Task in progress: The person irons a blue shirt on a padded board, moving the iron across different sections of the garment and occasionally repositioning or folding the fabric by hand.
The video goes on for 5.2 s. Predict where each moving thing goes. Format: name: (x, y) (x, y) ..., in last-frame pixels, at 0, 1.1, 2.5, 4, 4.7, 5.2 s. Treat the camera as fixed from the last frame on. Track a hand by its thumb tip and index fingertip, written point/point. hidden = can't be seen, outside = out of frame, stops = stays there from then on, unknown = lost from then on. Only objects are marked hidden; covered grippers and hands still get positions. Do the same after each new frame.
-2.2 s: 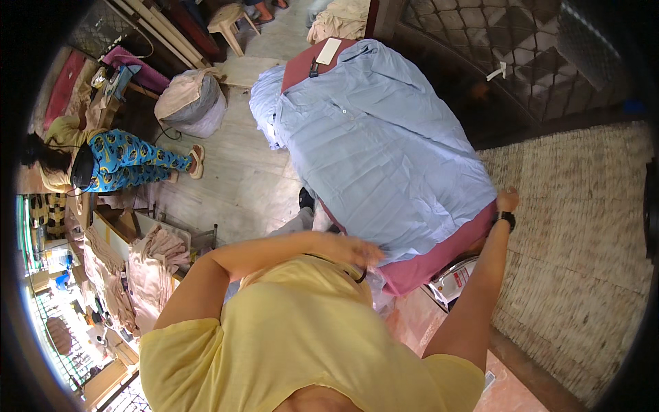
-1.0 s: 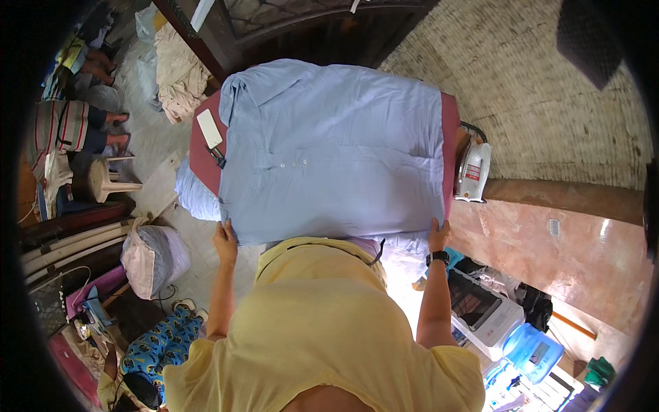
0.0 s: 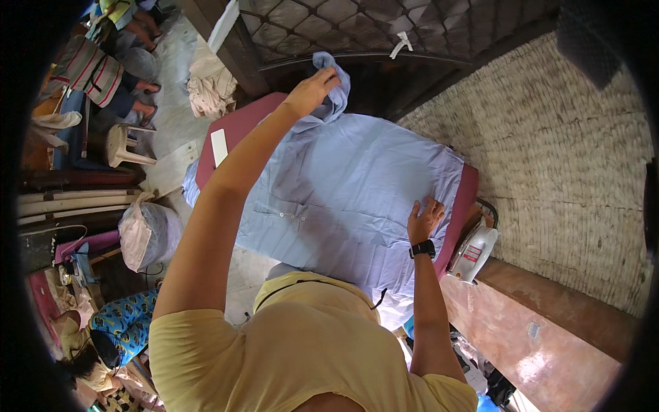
light blue shirt: (345, 196) (336, 193) (338, 194) (345, 198) (368, 201) (377, 210)
left hand: (323, 92)/(339, 82) (246, 123)/(238, 118) (239, 196)/(228, 193) (234, 196)/(225, 190) (439, 209)/(444, 209) (446, 154)/(450, 142)
right hand: (418, 202)/(428, 197) (457, 184)/(475, 187) (438, 246)/(450, 247) (420, 270)/(423, 273) (401, 290)/(409, 289) (418, 265)/(432, 263)

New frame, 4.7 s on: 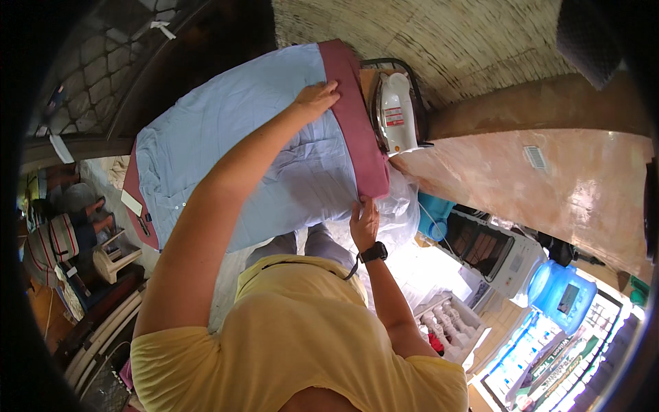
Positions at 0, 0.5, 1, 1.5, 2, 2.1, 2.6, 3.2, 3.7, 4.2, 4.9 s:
light blue shirt: (252, 149) (262, 150) (263, 150) (255, 133) (249, 137) (249, 138) (247, 144) (242, 155) (237, 148) (261, 151) (263, 149)
left hand: (328, 101)/(336, 97) (298, 52)/(293, 40) (301, 44)/(298, 37) (337, 131)/(343, 127) (344, 129)/(343, 127) (343, 132)/(342, 130) (342, 155)/(345, 146) (320, 140)/(317, 132) (308, 77)/(311, 66) (310, 49)/(312, 41) (302, 44)/(307, 38)
right hand: (356, 204)/(363, 198) (348, 168)/(358, 156) (337, 149)/(348, 147) (340, 160)/(352, 156) (350, 167)/(356, 166) (350, 167)/(357, 166) (354, 165)/(358, 164) (340, 147)/(341, 133) (343, 141)/(341, 127) (344, 143)/(350, 130) (344, 139)/(349, 139)

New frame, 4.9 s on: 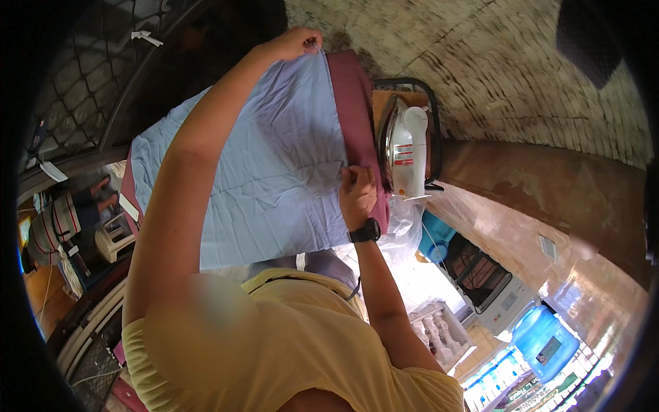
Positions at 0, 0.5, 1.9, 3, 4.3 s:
light blue shirt: (257, 173) (243, 157) (239, 168) (241, 166) (241, 174)
left hand: (311, 50)/(317, 44) (329, 98)/(338, 92) (341, 179)/(353, 177) (355, 178)/(354, 176) (356, 192)/(349, 178)
right hand: (346, 170)/(352, 170) (350, 166)/(357, 167) (348, 190)/(354, 191) (356, 188)/(365, 190) (358, 221)/(369, 227)

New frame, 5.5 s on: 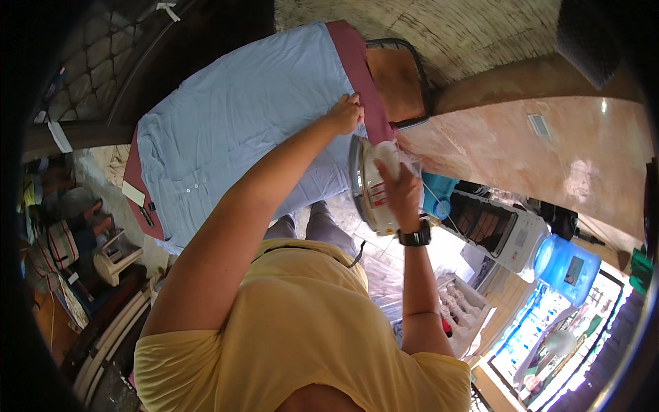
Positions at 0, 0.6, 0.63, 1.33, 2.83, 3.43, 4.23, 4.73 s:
white clothes iron: (378, 185) (362, 177) (361, 177) (369, 178) (363, 135) (364, 149) (364, 134) (361, 127)
left hand: (353, 121)/(358, 123) (355, 119)/(363, 122) (356, 118)/(362, 121) (362, 116)/(360, 113) (337, 75)/(340, 72) (342, 107)/(338, 103) (311, 38)/(317, 23) (327, 51)/(323, 44)
right hand: (378, 166)/(389, 165) (363, 158)/(375, 174) (363, 157)/(374, 174) (367, 165)/(381, 174) (353, 126)/(374, 132) (355, 141)/(375, 147) (356, 127)/(378, 128) (353, 123)/(375, 122)

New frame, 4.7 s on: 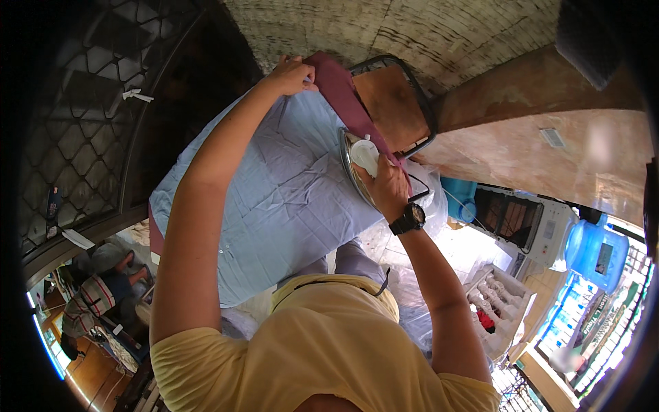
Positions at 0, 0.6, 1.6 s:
white clothes iron: (364, 168) (348, 138) (320, 94)
left hand: (312, 89)/(305, 82) (315, 85)/(306, 76) (292, 59)/(284, 59)
right hand: (355, 168)/(377, 159) (334, 135)/(360, 133) (306, 92)/(333, 91)

